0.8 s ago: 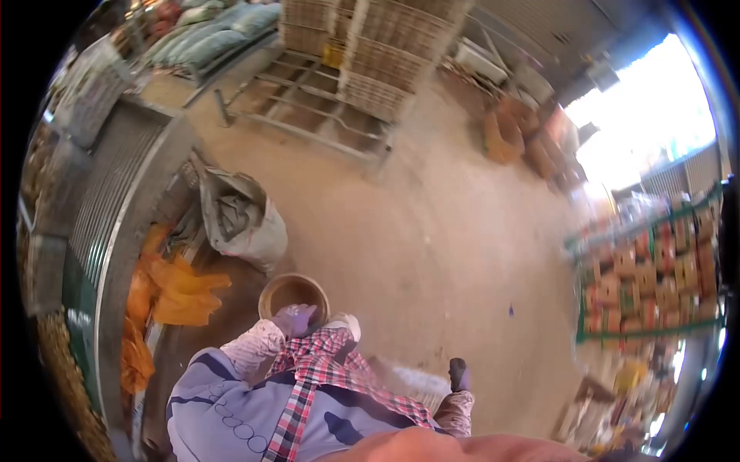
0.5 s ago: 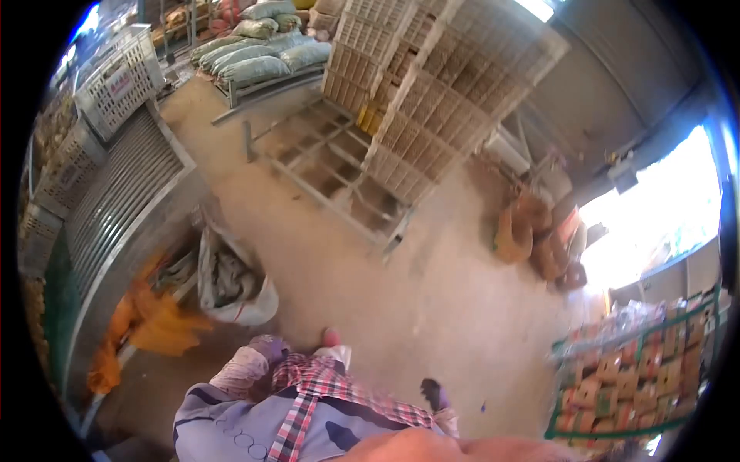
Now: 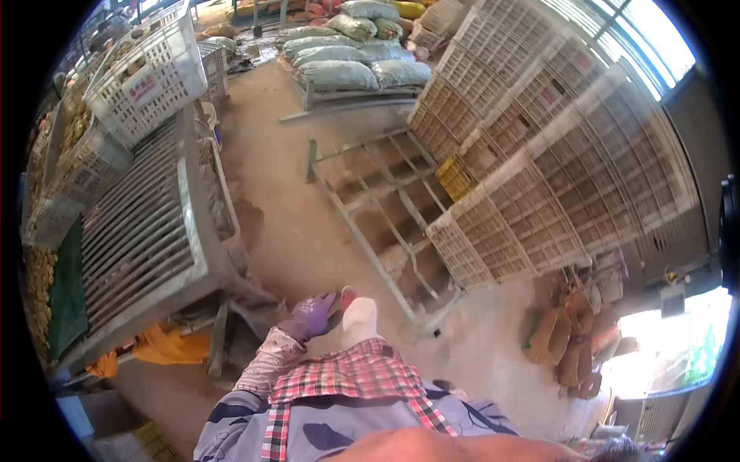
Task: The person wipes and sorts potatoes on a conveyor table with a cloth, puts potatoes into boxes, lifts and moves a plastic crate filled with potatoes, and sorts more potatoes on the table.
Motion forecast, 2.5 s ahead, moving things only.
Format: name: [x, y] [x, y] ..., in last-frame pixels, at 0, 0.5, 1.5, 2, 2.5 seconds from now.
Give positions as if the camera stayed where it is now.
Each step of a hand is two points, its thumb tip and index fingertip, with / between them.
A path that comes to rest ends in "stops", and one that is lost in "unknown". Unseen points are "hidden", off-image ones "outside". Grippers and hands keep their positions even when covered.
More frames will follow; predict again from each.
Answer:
left hand: [340, 316]/[335, 299] [295, 153]/[286, 154] [255, 43]/[252, 48] [243, 29]/[241, 31] [272, 13]/[271, 16]
right hand: [436, 372]/[432, 372] [337, 142]/[336, 145] [315, 70]/[314, 72] [300, 69]/[298, 73] [311, 53]/[309, 54]

